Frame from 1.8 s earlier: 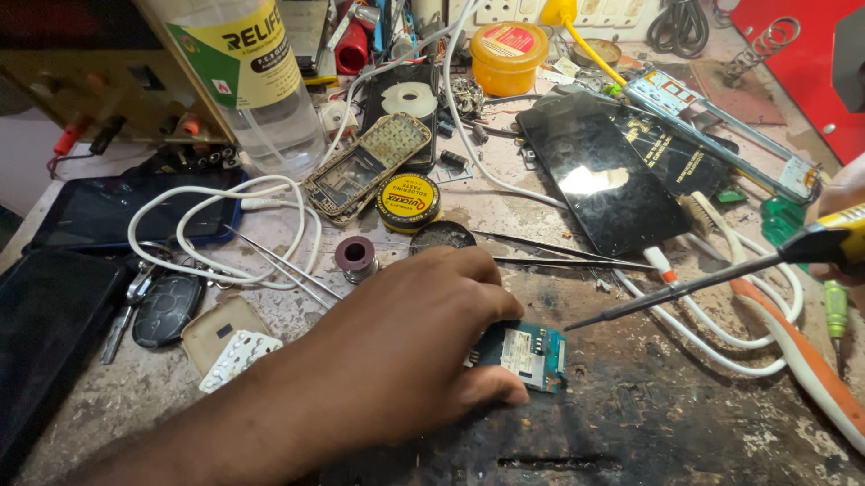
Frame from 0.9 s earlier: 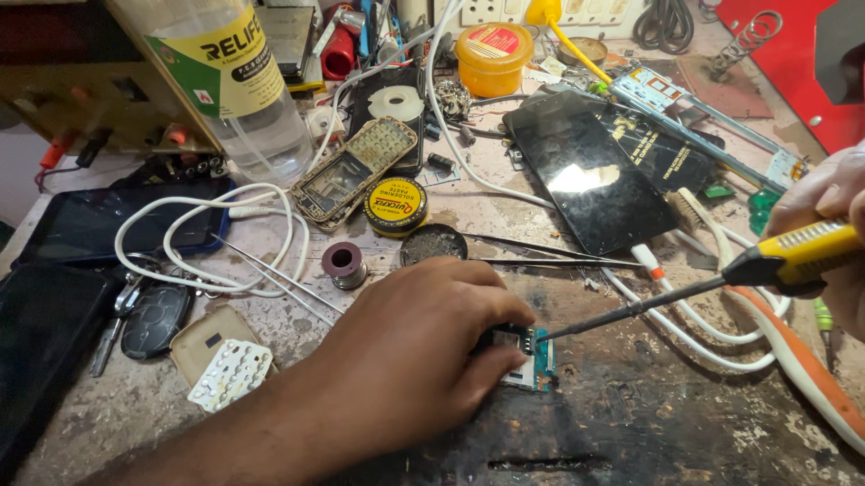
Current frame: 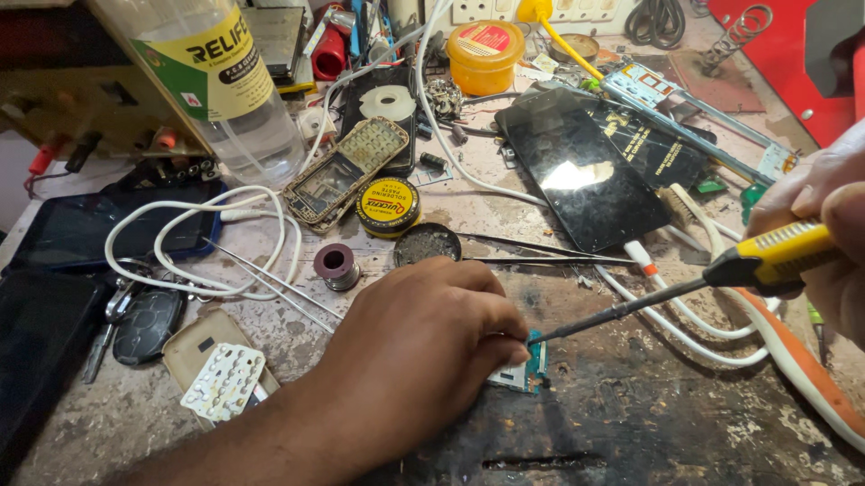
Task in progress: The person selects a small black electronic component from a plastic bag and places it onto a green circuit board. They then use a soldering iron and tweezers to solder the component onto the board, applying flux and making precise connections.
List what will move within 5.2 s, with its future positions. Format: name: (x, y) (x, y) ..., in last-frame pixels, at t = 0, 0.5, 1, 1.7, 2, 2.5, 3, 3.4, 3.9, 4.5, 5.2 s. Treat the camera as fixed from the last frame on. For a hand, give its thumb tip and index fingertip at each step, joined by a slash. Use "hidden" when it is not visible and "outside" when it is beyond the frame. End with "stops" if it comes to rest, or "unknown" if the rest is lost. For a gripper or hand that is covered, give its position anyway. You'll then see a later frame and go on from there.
left hand: (522, 357)/(515, 348) (517, 355)/(511, 350) (517, 357)/(509, 349) (504, 350)/(500, 340) (513, 353)/(508, 347) (508, 352)/(504, 344) (511, 351)/(508, 340) (510, 348)/(508, 341) (513, 348)/(508, 341) stops
right hand: (837, 208)/(816, 222) (814, 217)/(785, 204) (832, 208)/(785, 209) (817, 213)/(777, 216) (818, 214)/(776, 218) (823, 204)/(781, 213) (843, 203)/(798, 216) (854, 200)/(805, 216) (854, 202)/(806, 222) (853, 195)/(806, 221) (830, 196)/(790, 227)

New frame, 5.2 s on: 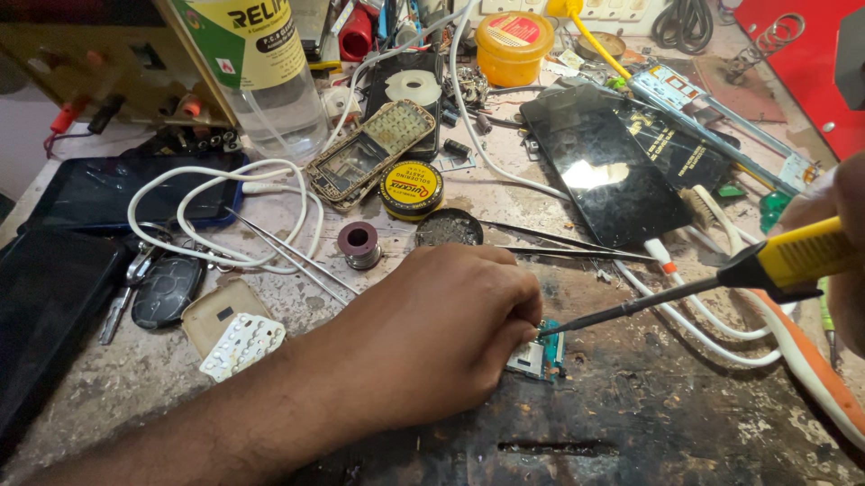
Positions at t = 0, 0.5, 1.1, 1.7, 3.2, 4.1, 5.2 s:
yellow soldering iron: (738, 273) (726, 278) (740, 267) (727, 269) (850, 196) outside (775, 374)
green circuit board: (532, 352) (531, 353) (528, 354) (515, 354) (477, 343) stops
black tweezers: (569, 246) (569, 246) (569, 246) (569, 246) (596, 232) (444, 139) (452, 138)
yellow flux tin lid: (411, 184) (411, 184) (411, 184) (411, 184) (411, 184) hidden (447, 211)
left hand: (525, 338)/(517, 331) (523, 337)/(515, 329) (528, 341)/(521, 329) (519, 343)/(516, 330) (553, 243)/(541, 231) (450, 172)/(470, 162) (461, 225)/(418, 168)
right hand: (842, 210)/(797, 239) (836, 199)/(798, 241) (832, 196)/(808, 216) (831, 171)/(822, 197) outside/(841, 177) outside (810, 396)/(747, 387)

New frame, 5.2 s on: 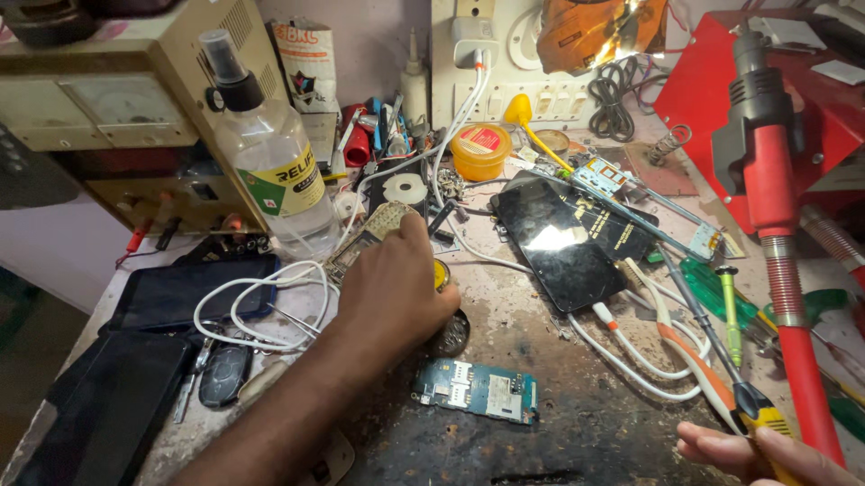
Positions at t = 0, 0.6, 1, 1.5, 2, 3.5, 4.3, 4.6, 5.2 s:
yellow soldering iron: (747, 397) (731, 395) (738, 394) (746, 391) (757, 390) (760, 390) (758, 392) (770, 398) (720, 451)
black tweezers: (439, 219) (441, 221) (441, 206) (413, 192) (382, 244) (384, 244) (383, 244) (431, 270) (481, 316)
yellow flux tin lid: (439, 274) (432, 275) (456, 256) (505, 291) stops
left hand: (452, 285)/(412, 239) (440, 299)/(419, 247) (485, 283)/(443, 235) (432, 214)/(444, 210) (397, 247)/(390, 237) (401, 246)/(394, 239) (402, 248)/(395, 241) (449, 279)/(446, 269) (506, 346)/(495, 329)
right hand: (781, 416)/(725, 412) (759, 431)/(714, 439) (770, 468)/(734, 426) (791, 476)/(760, 418) (789, 465)/(746, 412) (817, 454)/(738, 410) (816, 435)/(722, 413) (806, 411)/(735, 440) (810, 453)/(773, 425)

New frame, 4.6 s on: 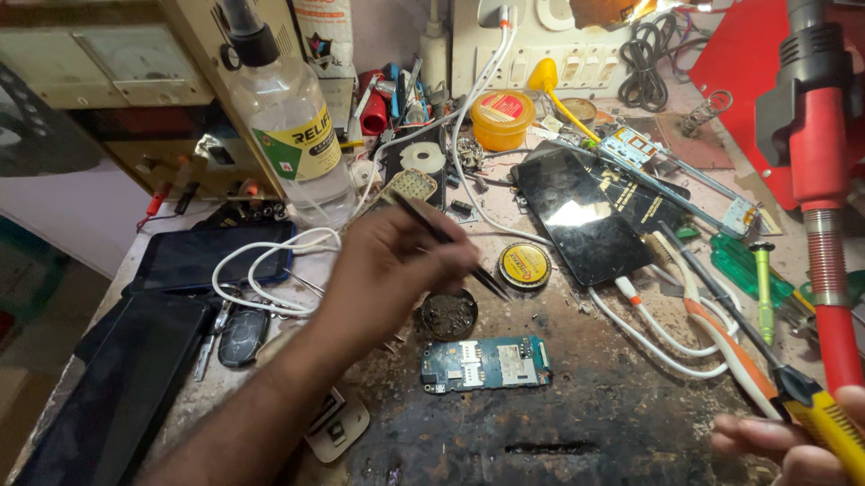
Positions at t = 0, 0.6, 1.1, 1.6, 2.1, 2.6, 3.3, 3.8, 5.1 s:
yellow soldering iron: (793, 385) (737, 435) (700, 416) (695, 417) (696, 417) (694, 416) (738, 417) (745, 419) (567, 291)
black tweezers: (447, 243) (497, 291) (501, 296) (501, 298) (502, 299) (502, 299) (479, 282) (474, 283) (455, 315)
left hand: (465, 253)/(463, 242) (522, 321)/(511, 304) (529, 329)/(512, 307) (529, 327)/(514, 310) (530, 333)/(513, 312) (529, 332)/(511, 314) (501, 312)/(495, 291) (492, 311)/(489, 293) (479, 330)/(472, 314)
right hand: (831, 400)/(752, 425) (834, 440)/(796, 411) (764, 418)/(753, 401) (764, 426)/(748, 406) (768, 431)/(752, 407) (768, 431)/(747, 407) (835, 427)/(785, 423) (847, 450)/(793, 437) (531, 393)/(541, 330)

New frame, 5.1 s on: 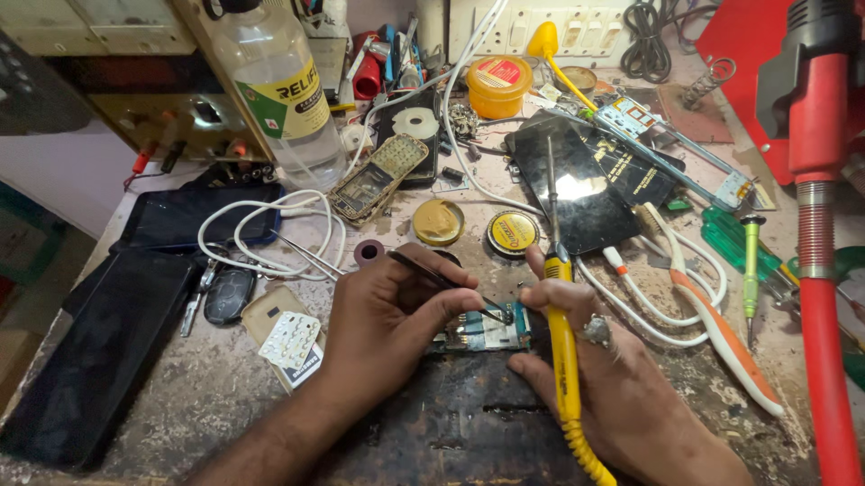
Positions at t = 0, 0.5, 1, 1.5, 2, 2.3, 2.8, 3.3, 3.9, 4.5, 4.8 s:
yellow soldering iron: (557, 263) (581, 265) (582, 260) (570, 255) (559, 247) (536, 255) (534, 262) (660, 267) (631, 306) (671, 311) (719, 319)
green circuit board: (478, 329) (479, 333) (481, 331) (478, 331) (485, 330) (476, 328) (477, 328) (491, 337) (508, 349) (486, 337) (491, 337)
black tweezers: (445, 285) (447, 285) (450, 284) (442, 278) (449, 277) (428, 262) (406, 246) (550, 267) (573, 315) (577, 339) (577, 339)
left hand: (468, 300)/(462, 285) (470, 299)/(464, 284) (480, 301)/(471, 290) (469, 293)/(461, 281) (480, 294)/(470, 281) (461, 271)/(450, 255) (447, 254)/(436, 235) (588, 307)/(573, 286) (512, 333)/(524, 323) (492, 329)/(500, 308) (494, 334)/(505, 316)
right hand: (517, 363)/(529, 301) (527, 365)/(539, 309) (540, 345)/(540, 317) (533, 338)/(536, 300) (533, 324)/(527, 282) (544, 336)/(512, 290) (546, 335)/(513, 290) (585, 333)/(637, 304) (608, 369)/(607, 335) (623, 349)/(643, 327) (699, 352)/(738, 310)

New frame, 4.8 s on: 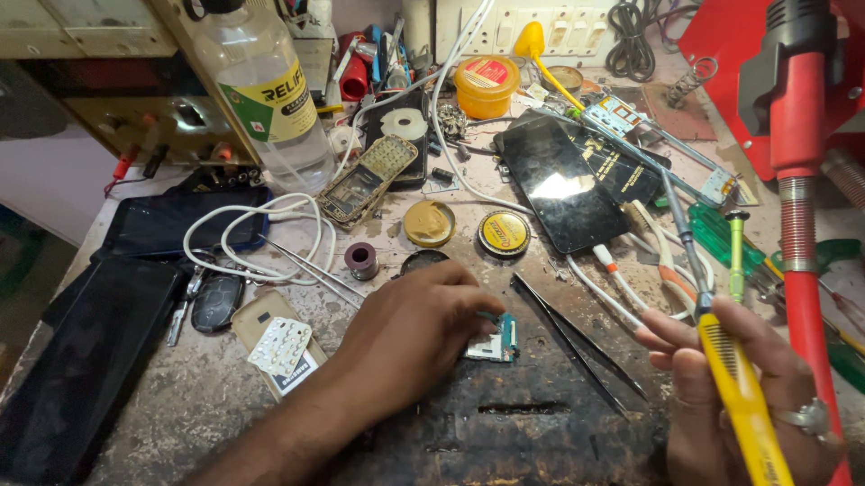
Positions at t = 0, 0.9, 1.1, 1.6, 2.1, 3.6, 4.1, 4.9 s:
yellow soldering iron: (707, 313) (661, 293) (702, 287) (695, 293) (687, 293) (697, 298) (736, 312) (736, 355)
black tweezers: (573, 339) (510, 317) (453, 258) (462, 264) (454, 267) (449, 280) (444, 282) (440, 290)
left hand: (487, 334)/(497, 315) (556, 380)/(568, 350) (479, 291)/(489, 275) (480, 311)/(494, 286) (477, 314)/(491, 288) (477, 321)/(483, 301) (475, 323)/(481, 302) (478, 328)/(482, 313)
right hand: (689, 346)/(725, 304) (575, 376)/(671, 321) (604, 345)/(698, 297) (615, 351)/(702, 302) (615, 351)/(697, 305) (653, 337)/(711, 304) (749, 369)/(777, 322) (809, 388)/(771, 371)

